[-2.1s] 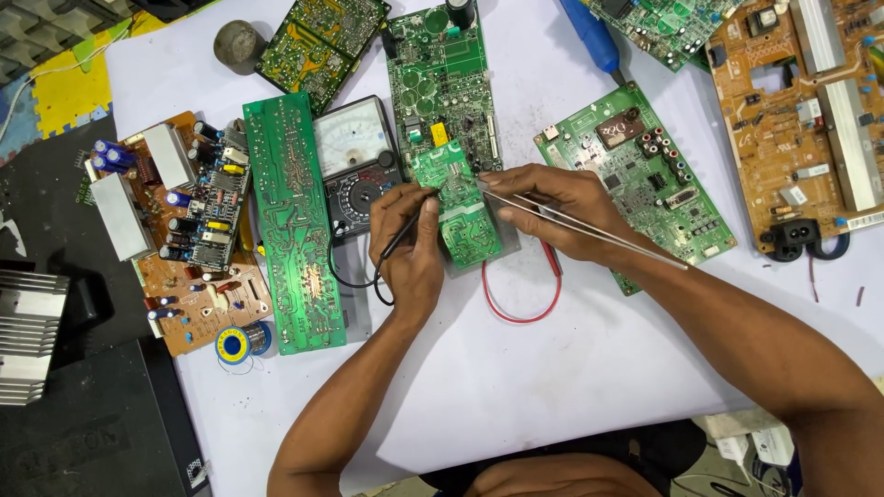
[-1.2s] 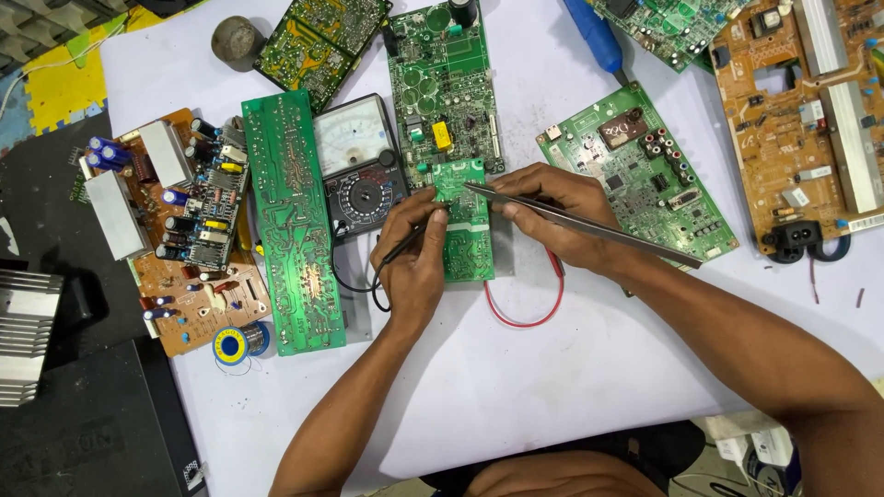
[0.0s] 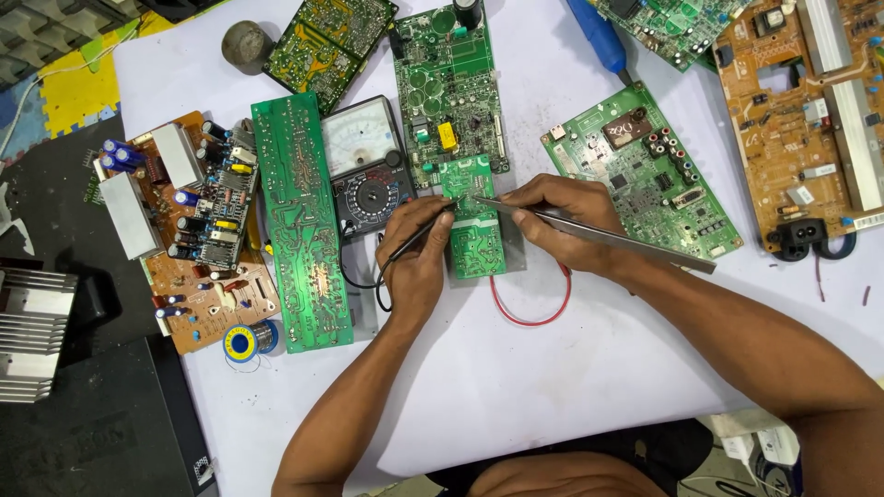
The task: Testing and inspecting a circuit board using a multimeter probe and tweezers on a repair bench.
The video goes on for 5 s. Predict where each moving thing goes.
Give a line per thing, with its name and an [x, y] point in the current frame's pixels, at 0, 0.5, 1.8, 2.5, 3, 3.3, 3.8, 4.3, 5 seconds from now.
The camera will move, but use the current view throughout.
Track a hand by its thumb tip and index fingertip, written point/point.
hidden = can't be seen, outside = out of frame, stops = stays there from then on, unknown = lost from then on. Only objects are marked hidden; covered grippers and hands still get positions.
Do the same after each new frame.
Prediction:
long metal tweezers: [594, 233] [596, 219] [597, 223] [603, 230] [573, 229] [614, 221] [593, 233] [594, 230] [602, 225]
right hand: [514, 211]/[513, 208] [521, 203]/[514, 197] [521, 206]/[515, 193] [518, 213]/[515, 203] [508, 207]/[501, 191] [530, 207]/[528, 196] [511, 215]/[512, 207] stops

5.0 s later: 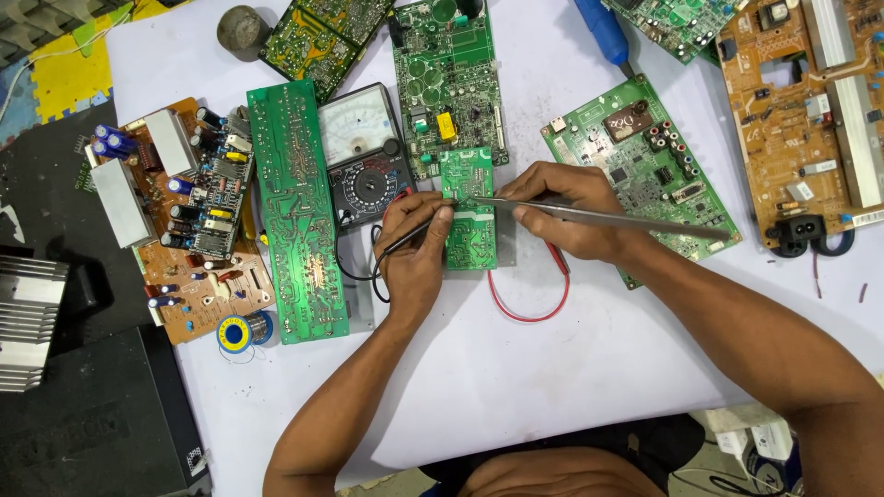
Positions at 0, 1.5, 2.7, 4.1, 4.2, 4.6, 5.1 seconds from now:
long metal tweezers: [601, 218] [603, 217] [583, 217] [575, 231] [571, 235] stops
left hand: [447, 210]/[448, 203] [449, 208]/[450, 198] [437, 212]/[440, 207] [434, 209]/[434, 207] [425, 208]/[428, 203] [430, 204]/[430, 197] [426, 199]/[427, 189]
right hand: [514, 210]/[514, 204] [515, 203]/[517, 196] [505, 201]/[502, 191] [499, 209]/[495, 196] [497, 213]/[496, 200] [494, 213]/[492, 203] [496, 209]/[491, 194]

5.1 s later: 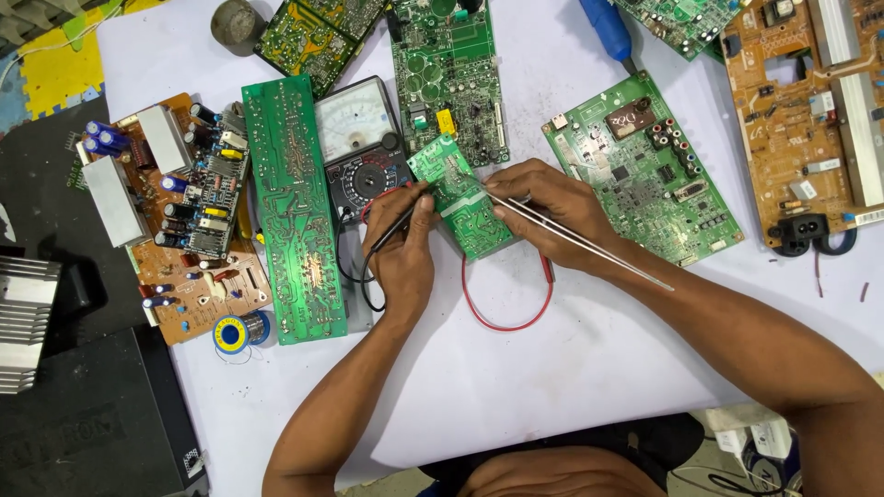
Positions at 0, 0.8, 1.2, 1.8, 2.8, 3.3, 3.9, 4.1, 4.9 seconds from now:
small green circuit board with white stripe: [461, 197] [467, 206] [470, 207] [469, 209] [470, 211] [470, 213] [470, 217] [469, 211] [469, 207]
black multimeter probe: [395, 226] [407, 228] [416, 231] [414, 228] [409, 233] [402, 234] [398, 238] stops
long metal tweezers: [570, 236] [573, 234] [578, 231] [585, 236] [591, 239] [583, 238] [590, 219] [594, 218] [581, 243]
left hand: [426, 199]/[426, 188] [440, 201]/[435, 189] [451, 208]/[445, 194] [446, 206]/[440, 194] [446, 209]/[442, 197] [437, 209]/[440, 206] [432, 206]/[433, 203] [435, 209]/[438, 206] [434, 210]/[438, 211]

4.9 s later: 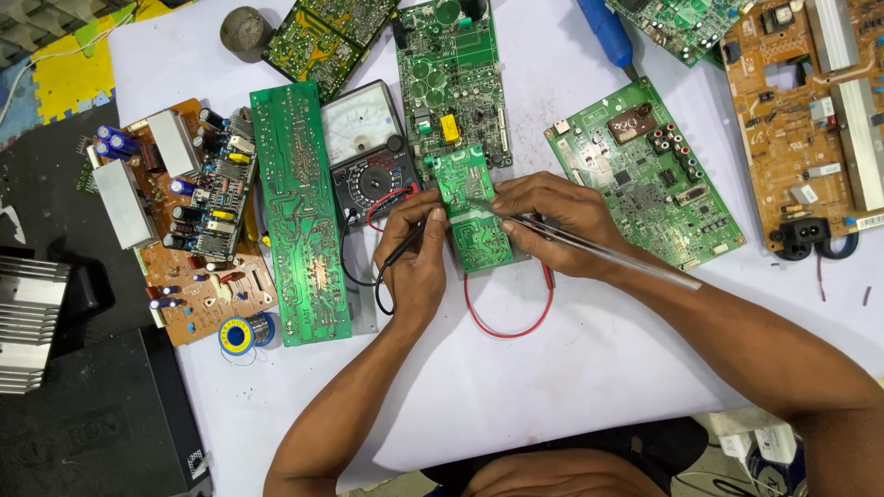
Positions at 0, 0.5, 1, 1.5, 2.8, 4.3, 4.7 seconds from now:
long metal tweezers: [584, 244] [589, 227] [577, 231] [583, 230] [562, 236] [558, 230] [553, 235]
left hand: [438, 212]/[442, 213] [437, 214]/[443, 218] [440, 216]/[443, 217] [440, 213]/[440, 212] [438, 205]/[435, 197] stops
right hand: [499, 222]/[496, 213] [507, 212]/[502, 201] [498, 221]/[492, 206] [505, 210]/[502, 200] [493, 214]/[480, 190] [494, 212]/[479, 196] [488, 221]/[472, 197]

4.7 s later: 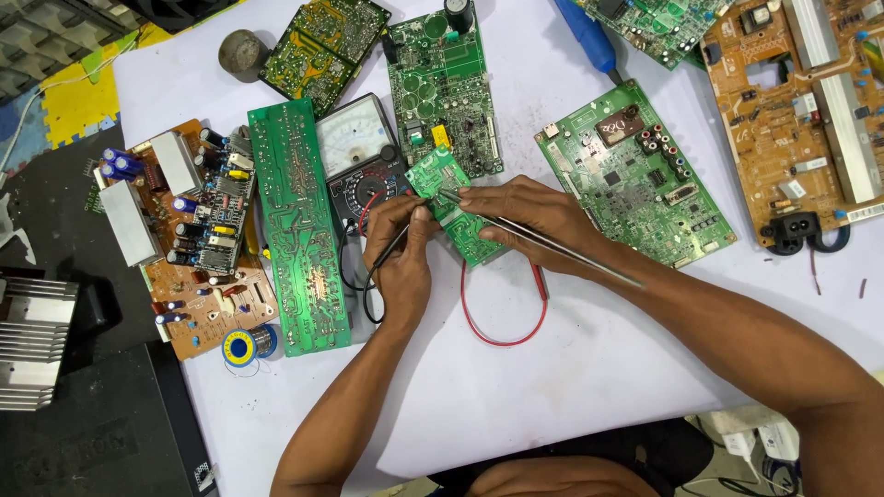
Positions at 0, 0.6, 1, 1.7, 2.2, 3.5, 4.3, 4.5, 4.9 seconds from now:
long metal tweezers: [541, 239] [556, 230] [544, 240] [539, 237] [560, 241] [551, 243] stops

